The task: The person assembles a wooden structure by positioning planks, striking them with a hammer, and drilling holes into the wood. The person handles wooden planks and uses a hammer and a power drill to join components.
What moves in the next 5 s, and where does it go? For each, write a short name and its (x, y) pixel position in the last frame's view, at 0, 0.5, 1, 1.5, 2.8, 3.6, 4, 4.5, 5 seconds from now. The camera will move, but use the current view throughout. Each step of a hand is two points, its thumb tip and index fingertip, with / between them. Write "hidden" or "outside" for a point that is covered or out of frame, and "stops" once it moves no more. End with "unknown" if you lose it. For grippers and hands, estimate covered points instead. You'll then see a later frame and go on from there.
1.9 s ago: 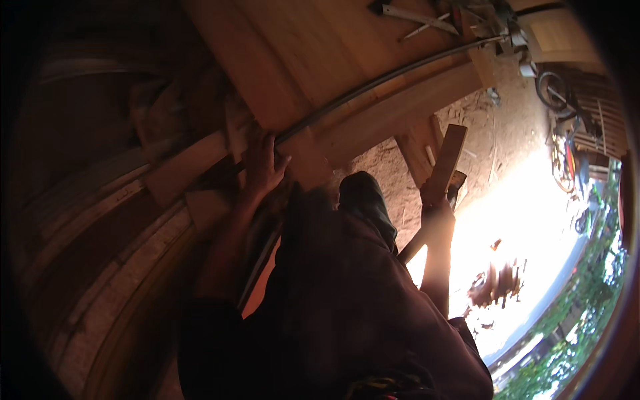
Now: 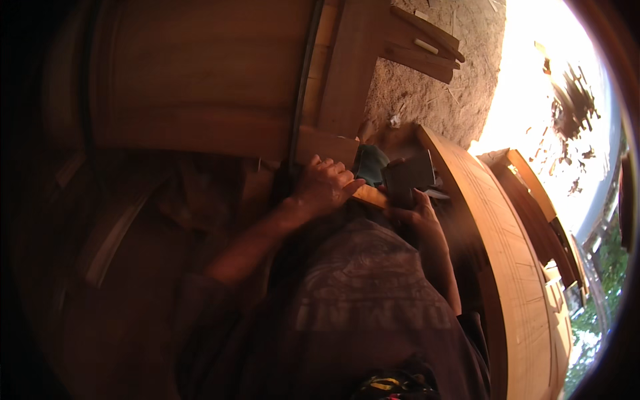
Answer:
hatchet-style hammer with wooden handle: (409, 182) (438, 176) (401, 158) (491, 188) (442, 177) outside (535, 83) (526, 79) (466, 49)
short light wooden block: (367, 195) (385, 106) (358, 100) (364, 103) (381, 44) outside outside outside outside
left hand: (358, 183)/(347, 179) (393, 91)/(369, 77) (373, 91)/(352, 75) (377, 93)/(355, 81) (399, 35)/(373, 27) outside outside outside outside
right hand: (388, 210)/(389, 193) (418, 179)/(419, 176) (385, 158)/(386, 162) (479, 170)/(471, 176) (427, 177)/(429, 183) outside/(402, 6) (500, 45)/(498, 51) (506, 64)/(502, 67) (453, 55)/(453, 57)

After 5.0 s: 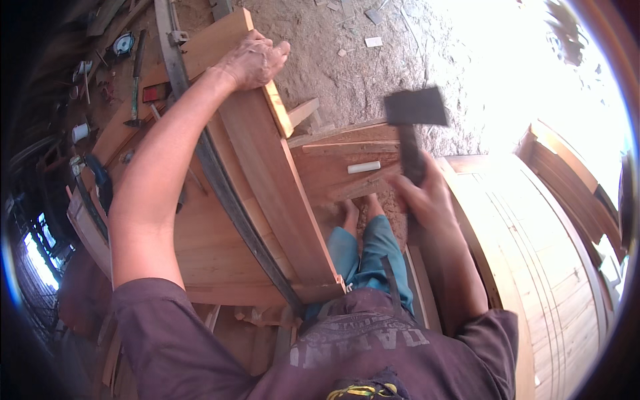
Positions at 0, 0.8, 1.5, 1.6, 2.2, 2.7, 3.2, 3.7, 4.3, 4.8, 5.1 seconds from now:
hatchet-style hammer with wooden handle: (411, 135) (440, 256) (484, 144) (468, 171) (354, 194) (369, 165) (374, 163) stops
short light wooden block: (275, 100) (393, 306) (380, 134) (380, 134) hidden hidden hidden hidden hidden hidden hidden
wide wooden plank offcut: hidden hidden hidden hidden (312, 266) (312, 266) (312, 266) (312, 266) (310, 256) (316, 349) (325, 345)
left hand: (283, 58)/(279, 56) (397, 248)/(395, 253) (351, 248)/(306, 240) (353, 246)/(306, 238) (352, 237)/(307, 233) (350, 303)/(348, 288) (334, 313)/(336, 305) (375, 266)/(376, 263) (370, 246)/(369, 246) (344, 332)/(344, 333) (345, 337)/(338, 341)
right hand: (390, 175)/(398, 162) (416, 267)/(420, 255) (466, 147)/(465, 144) (453, 179)/(453, 173) (340, 193)/(348, 183) (358, 157)/(367, 160) (375, 157)/(384, 152) (304, 286)/(297, 281) (317, 294)/(312, 289) (308, 297)/(310, 292) (310, 295)/(311, 290)

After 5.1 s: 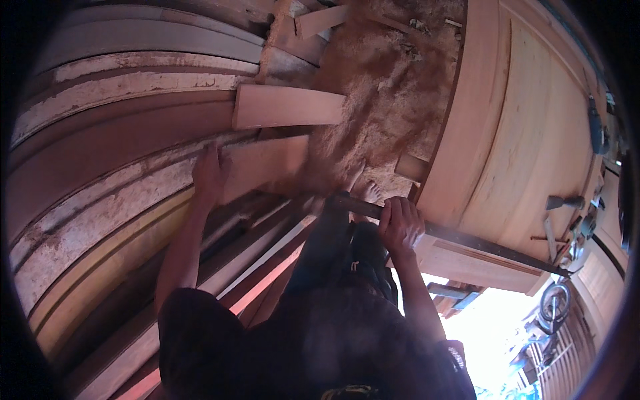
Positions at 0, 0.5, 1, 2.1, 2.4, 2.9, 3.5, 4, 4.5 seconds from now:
wide wooden plank offcut: (260, 166) (269, 147) (269, 147) hidden hidden hidden hidden hidden hidden
dark corded power drill: (596, 130) (596, 130) (596, 130) (596, 130) (596, 130) (596, 130) (596, 130) (588, 125) (576, 99)
left hand: (229, 163)/(219, 146) (252, 144)/(251, 111) (252, 127)/(267, 97) (236, 144)/(241, 130) (264, 97)/(265, 99) (309, 21)/(310, 26) (460, 32)/(470, 19) (447, 53)/(466, 23) (470, 49)/(475, 29)
right hand: (388, 203)/(390, 203) (387, 202)/(389, 203) (388, 214)/(389, 216) (378, 189)/(381, 197) (378, 188)/(381, 199) (397, 181)/(397, 184) (548, 135)/(555, 137) (570, 141)/(582, 130) (537, 104)/(555, 104)

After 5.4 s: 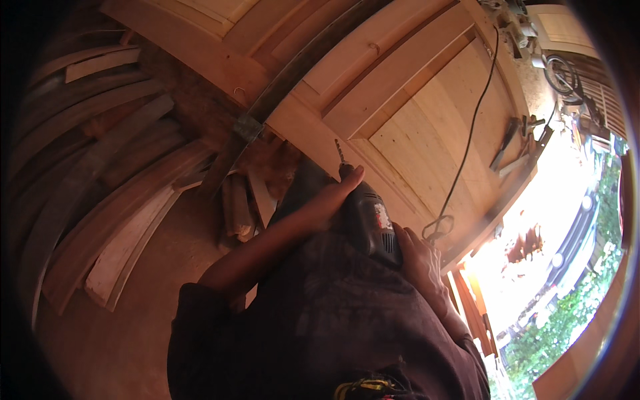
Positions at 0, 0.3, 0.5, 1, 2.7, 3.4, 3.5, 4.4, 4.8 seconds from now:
dark corded power drill: (370, 220) (368, 213) (363, 212) (357, 200) (352, 167) (347, 169) (347, 169) (352, 178) (359, 186)
left hand: (359, 166)/(372, 186) (350, 194)/(337, 176) (389, 250)/(384, 205) (382, 223)/(381, 205) (360, 184)/(367, 181) (358, 178)/(366, 177) (359, 178)/(366, 177) (354, 167)/(363, 168) (350, 152)/(358, 155)
right hand: (383, 261)/(395, 220) (377, 261)/(391, 213) (373, 262)/(390, 212) (370, 264)/(384, 213) (353, 240)/(380, 191) (353, 228)/(382, 186) (353, 227)/(382, 186) (351, 211)/(375, 172) (350, 197)/(369, 166)

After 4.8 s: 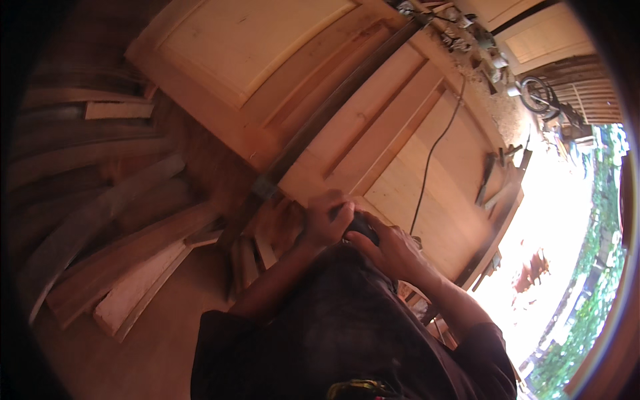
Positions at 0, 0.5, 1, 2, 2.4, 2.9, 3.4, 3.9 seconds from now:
dark corded power drill: (355, 226) (349, 216) (370, 239) (482, 395) outside (461, 390) (502, 348) (517, 330)
left hand: (347, 205)/(353, 207) (341, 197)/(348, 201) (372, 208)/(371, 213) (411, 283)/(416, 275) (412, 303)/(413, 298) (411, 310)/(413, 304) (415, 314)/(426, 290) (415, 313)/(423, 287)
right hand: (350, 238)/(363, 216) (344, 225)/(355, 208) (355, 267)/(375, 222) (465, 398)/(472, 385) outside/(445, 396) (450, 395)/(451, 385) (494, 352)/(493, 345) (506, 338)/(505, 330)

